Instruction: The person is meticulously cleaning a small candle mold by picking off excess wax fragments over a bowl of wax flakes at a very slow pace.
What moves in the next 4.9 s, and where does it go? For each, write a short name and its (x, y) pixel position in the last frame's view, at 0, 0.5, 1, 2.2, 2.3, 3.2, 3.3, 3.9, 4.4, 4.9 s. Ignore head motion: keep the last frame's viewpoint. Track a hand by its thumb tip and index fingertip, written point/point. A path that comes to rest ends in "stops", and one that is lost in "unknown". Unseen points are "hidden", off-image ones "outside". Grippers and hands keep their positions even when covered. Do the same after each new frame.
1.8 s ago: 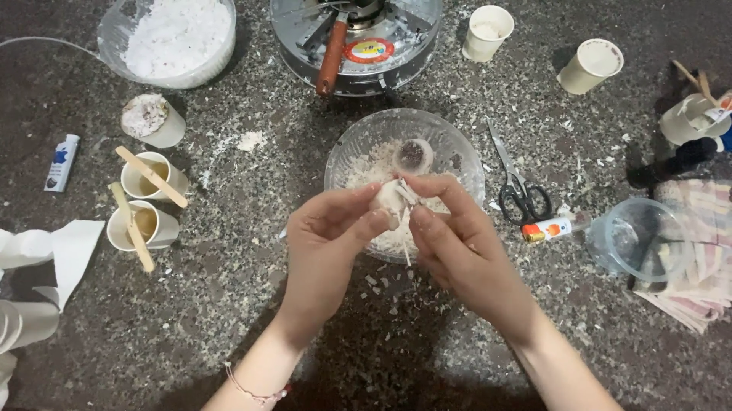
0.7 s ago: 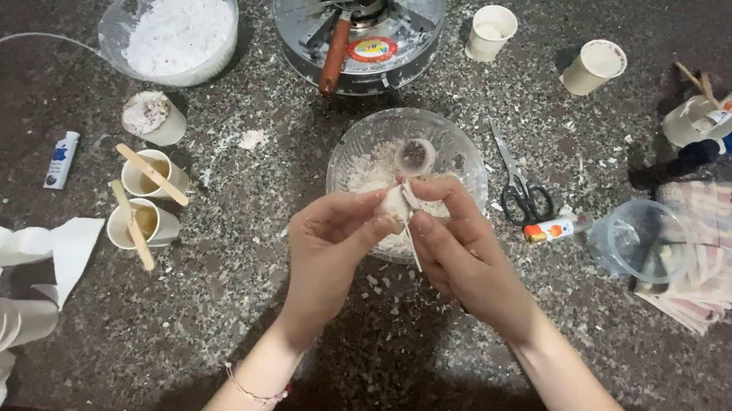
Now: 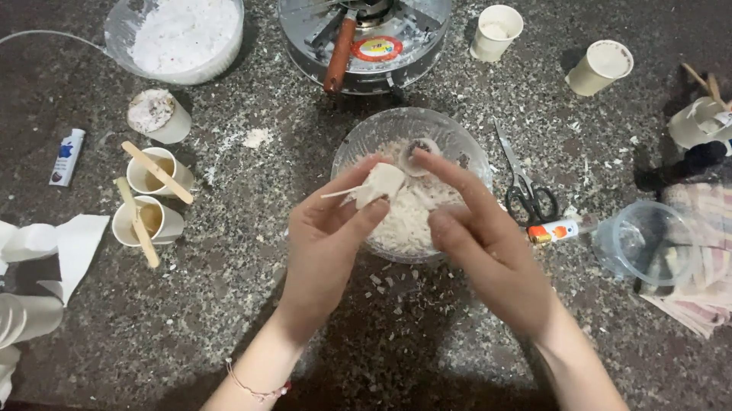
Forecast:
small white wax candle piece: (381, 185) (391, 200) (392, 201) (393, 201) (390, 198) (389, 197) (392, 201) (392, 200) stops
small metal blade: (416, 200) (416, 202) (420, 206) (417, 205) (407, 221) (403, 222) (417, 208) (407, 224) stops
left hand: (388, 206)/(378, 157) (396, 222)/(384, 188) (393, 222)/(381, 193) (392, 220)/(381, 203) (388, 220)/(377, 202) (387, 218)/(377, 204) (391, 220)/(383, 207) (388, 221)/(376, 205) stops
right hand: (433, 218)/(414, 155) (427, 226)/(413, 197) (429, 224)/(415, 203) (425, 228)/(406, 201) (415, 243)/(398, 194) (415, 243)/(398, 194) (423, 232)/(404, 198) (419, 239)/(399, 193) (412, 248)/(395, 184) (413, 247)/(395, 187)

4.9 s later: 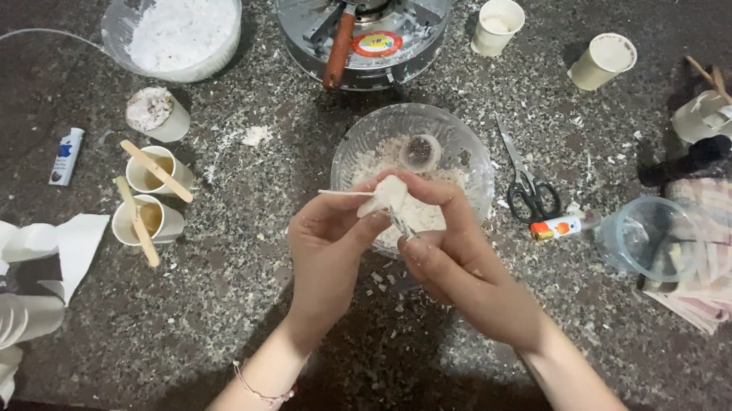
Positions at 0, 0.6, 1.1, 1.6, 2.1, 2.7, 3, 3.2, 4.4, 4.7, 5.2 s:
small metal blade: (401, 224) (413, 211) (405, 216) (414, 214) (401, 226) (421, 208) (407, 214) (418, 201) (410, 215) (415, 207) (411, 231)
right hand: (412, 245)/(394, 185) (421, 233)/(400, 195) (415, 240)/(397, 194) (422, 230)/(402, 190) (417, 244)/(397, 175) (425, 225)/(407, 196) (419, 236)/(397, 192) (429, 224)/(408, 197) (419, 233)/(395, 191) (423, 229)/(404, 193) (426, 250)/(398, 179)

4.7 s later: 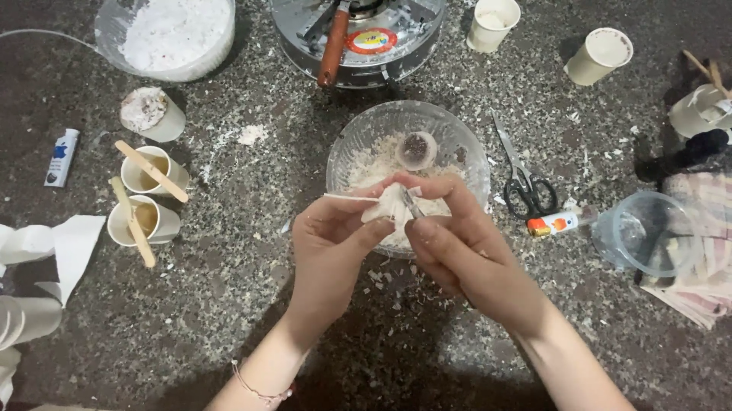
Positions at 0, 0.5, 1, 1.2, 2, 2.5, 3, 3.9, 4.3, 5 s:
small metal blade: (411, 204) (406, 228) (418, 209) (415, 217) (404, 224) (409, 239) (403, 230) (408, 223) (406, 208) (403, 223)
right hand: (418, 226)/(399, 191) (421, 247)/(393, 177) (431, 229)/(399, 192) (427, 237)/(397, 198) (420, 246)/(388, 181) (423, 241)/(387, 179) (422, 245)/(388, 180) (419, 235)/(386, 185) (418, 230)/(395, 204) (409, 240)/(389, 175)

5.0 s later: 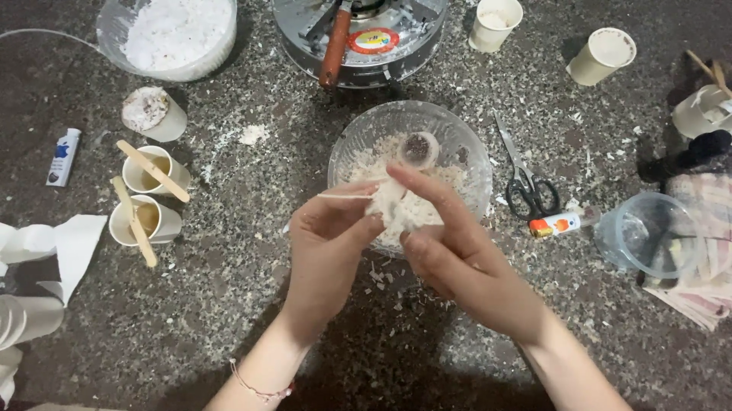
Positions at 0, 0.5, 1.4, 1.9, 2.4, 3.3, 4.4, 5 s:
small white wax candle piece: (387, 200) (388, 201) (389, 207) (400, 208) (382, 191) (377, 193) (384, 210) (387, 208)
small metal blade: (405, 224) (406, 226) (405, 228) (417, 193) (411, 200) (399, 213) hidden (416, 216)
left hand: (383, 219)/(374, 199) (383, 219)/(379, 208) (386, 223)/(382, 205) (393, 222)/(385, 213) (377, 206)/(367, 204) (372, 203)/(376, 185) (381, 215)/(388, 201) (379, 211)/(390, 193)
right hand: (411, 241)/(391, 175) (409, 245)/(389, 178) (411, 248)/(393, 181) (427, 209)/(405, 177) (440, 194)/(425, 157) (413, 232)/(399, 181) (426, 223)/(408, 189) (421, 231)/(402, 176)

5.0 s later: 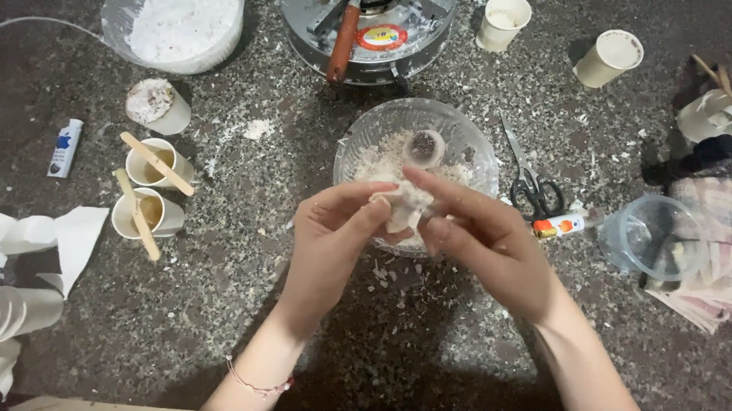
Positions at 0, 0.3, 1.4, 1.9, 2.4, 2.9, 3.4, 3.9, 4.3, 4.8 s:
small white wax candle piece: (395, 205) (386, 206) (392, 193) (393, 194) (393, 193) (386, 181) (393, 195) (383, 194) (385, 195) (391, 196)
small metal blade: (424, 213) (412, 219) (412, 208) (421, 199) (411, 204) (422, 198) (411, 221) (415, 222) (418, 216) (421, 207)
left hand: (387, 208)/(398, 190) (381, 203)/(393, 187) (389, 207)/(390, 182) (397, 213)/(394, 183) (394, 212)/(392, 184) (384, 192)/(391, 158) (395, 214)/(391, 189) (393, 216)/(387, 180) (397, 222)/(392, 181) (402, 219)/(398, 182)
right hand: (429, 229)/(410, 174) (424, 232)/(396, 179) (419, 229)/(402, 168) (424, 220)/(404, 175) (421, 224)/(400, 170) (430, 216)/(410, 162) (423, 234)/(398, 172) (432, 237)/(406, 167) (433, 231)/(404, 176) (438, 227)/(408, 175)

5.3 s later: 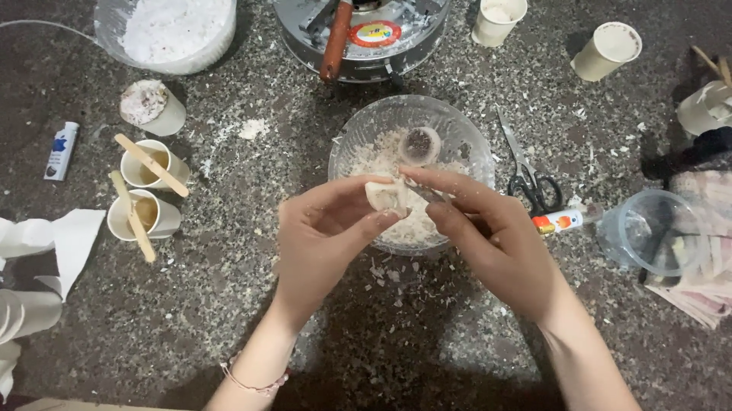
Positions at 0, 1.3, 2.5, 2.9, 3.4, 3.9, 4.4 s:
small metal blade: (426, 193) (409, 202) hidden (418, 196) stops
left hand: (398, 216)/(393, 178) (394, 210)/(388, 172) (402, 215)/(392, 185) (393, 208)/(387, 187) (390, 208)/(384, 192) stops
right hand: (433, 209)/(405, 175) (414, 218)/(394, 172) (433, 202)/(411, 167) (421, 205)/(394, 174) (417, 210)/(395, 176) (418, 210)/(397, 170) (415, 211)/(388, 175)

